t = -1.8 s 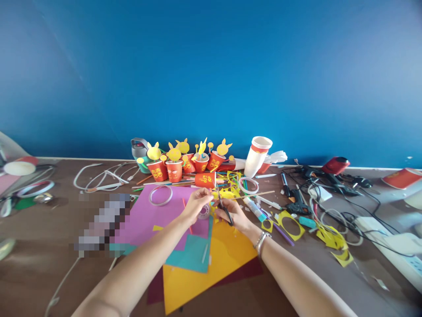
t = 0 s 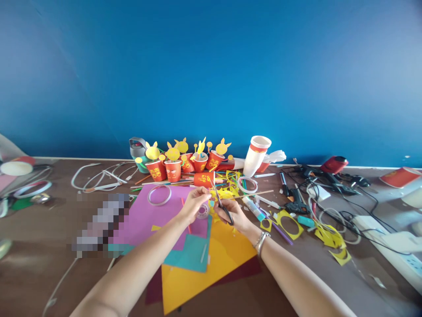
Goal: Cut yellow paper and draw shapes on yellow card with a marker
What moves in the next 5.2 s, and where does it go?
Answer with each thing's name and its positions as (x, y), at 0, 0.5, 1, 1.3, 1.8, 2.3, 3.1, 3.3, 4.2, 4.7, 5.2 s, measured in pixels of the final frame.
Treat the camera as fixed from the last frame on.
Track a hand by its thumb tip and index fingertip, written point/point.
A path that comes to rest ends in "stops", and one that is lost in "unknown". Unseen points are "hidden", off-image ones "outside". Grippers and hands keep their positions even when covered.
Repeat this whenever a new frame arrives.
black-handled scissors: (221, 205) (221, 205) (221, 205) (221, 205) (229, 198) (228, 198) (229, 198) (228, 198) (221, 205) stops
left hand: (212, 195)/(207, 197) (212, 195)/(207, 196) (211, 194)/(206, 195) (211, 194)/(207, 195) (219, 205)/(217, 202) (219, 201)/(216, 202) (221, 204)/(217, 203) (220, 201)/(216, 202) (213, 195)/(207, 198) stops
right hand: (215, 212)/(218, 214) (214, 211)/(219, 215) (214, 212)/(221, 216) (214, 211)/(220, 214) (221, 201)/(223, 203) (221, 200)/(223, 203) (221, 199)/(223, 202) (220, 200)/(222, 204) (213, 210)/(217, 210) stops

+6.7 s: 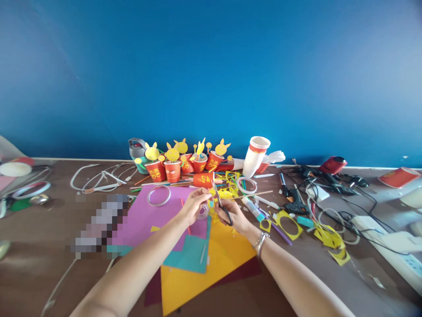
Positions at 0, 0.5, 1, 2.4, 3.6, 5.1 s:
black-handled scissors: (221, 205) (220, 205) (220, 205) (228, 199) (229, 198) (245, 198)
small yellow paper piece: (212, 193) (212, 193) (211, 193) (218, 198) (217, 195) (215, 203)
left hand: (212, 195)/(207, 197) (211, 194)/(207, 197) (211, 193)/(205, 196) (219, 200)/(215, 202) (214, 196)/(213, 199) (212, 211)/(213, 212)
right hand: (213, 211)/(218, 214) (214, 211)/(219, 214) (214, 211)/(219, 214) (219, 202)/(223, 204) (221, 199)/(223, 201) (246, 204)/(252, 210)

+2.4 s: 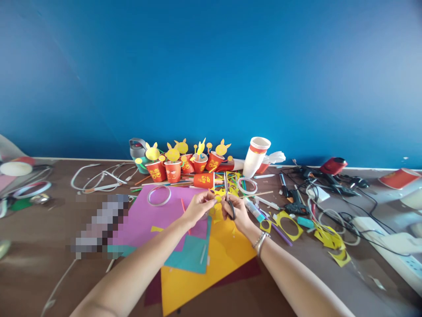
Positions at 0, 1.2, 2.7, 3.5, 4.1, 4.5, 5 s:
black-handled scissors: (228, 199) (229, 198) (245, 198) (240, 200) (235, 218) (234, 208) (235, 212)
small yellow paper piece: (218, 198) (217, 195) (215, 203) (215, 199) (215, 200) (220, 215) hidden
left hand: (219, 200)/(215, 202) (214, 196)/(213, 199) (212, 211)/(213, 213) (214, 202)/(213, 200) (210, 199)/(212, 196) (219, 213)/(221, 213) (210, 195)/(211, 194)
right hand: (219, 202)/(223, 205) (221, 200)/(224, 201) (246, 205)/(252, 211) (240, 205)/(243, 205) (237, 222)/(239, 217) (232, 210)/(238, 204) (239, 217)/(239, 213)

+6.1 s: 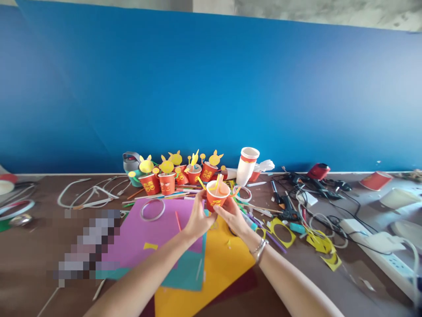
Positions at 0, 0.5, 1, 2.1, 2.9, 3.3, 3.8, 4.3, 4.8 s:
red paper cup with straws: (217, 195) (214, 200) (212, 199) (216, 200) (215, 202) (212, 198) (210, 200) (215, 205) (216, 205)
left hand: (218, 210)/(209, 193) (202, 194)/(204, 197) (212, 196)/(209, 185) (210, 195)/(211, 189) (210, 198)/(211, 189) (213, 201)/(213, 189) (209, 210)/(211, 186) (217, 218)/(217, 194) (219, 218)/(220, 194)
right hand: (215, 207)/(216, 196) (215, 209)/(216, 200) (217, 204)/(215, 197) (216, 209)/(217, 194) (218, 209)/(216, 192) (213, 213)/(214, 198) (230, 193)/(224, 189) (227, 196)/(227, 197) (226, 197)/(227, 197)

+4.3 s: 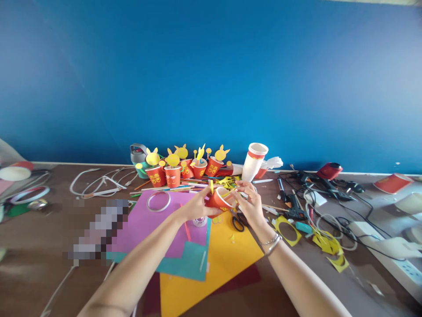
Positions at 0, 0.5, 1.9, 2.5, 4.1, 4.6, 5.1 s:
red paper cup with straws: (220, 200) (222, 200) (222, 199) (210, 190) (192, 187) (186, 191) (186, 197)
yellow card sheet: (214, 261) (214, 261) (214, 261) (214, 261) (243, 221) (299, 199) (262, 220)
left hand: (222, 213)/(223, 189) (224, 212)/(225, 189) (219, 196)/(220, 181) (210, 184)/(205, 174) (194, 180)/(186, 181) (187, 185)/(179, 178) (188, 189)/(181, 185)
right hand: (233, 192)/(233, 192) (232, 192)/(232, 192) (226, 201)/(220, 192) (230, 198)/(232, 202) (255, 177)/(251, 177) (309, 156)/(304, 151) (289, 185)/(285, 186)

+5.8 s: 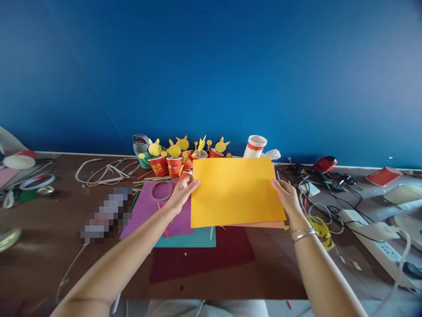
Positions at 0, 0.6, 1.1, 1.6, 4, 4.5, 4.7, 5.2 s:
yellow card sheet: (235, 191) (234, 191) (240, 173) (174, 112) (215, 189) (215, 190) (216, 190) (220, 193)
peach card sheet: (267, 225) (268, 224) (264, 218) (248, 175) (267, 264) (229, 255) (216, 250) (210, 251)
left hand: (198, 179)/(201, 181) (201, 179)/(191, 164) (227, 208)/(240, 184) (159, 154)/(166, 161) (193, 203)/(203, 194) (191, 206)/(201, 193) (192, 205)/(202, 194) (199, 205)/(209, 201)
right hand: (270, 180)/(270, 187) (267, 180)/(267, 185) (280, 164)/(269, 168) (285, 168)/(279, 170) (288, 211)/(292, 212) (255, 217)/(261, 226) (243, 214)/(249, 225) (260, 192)/(246, 196)

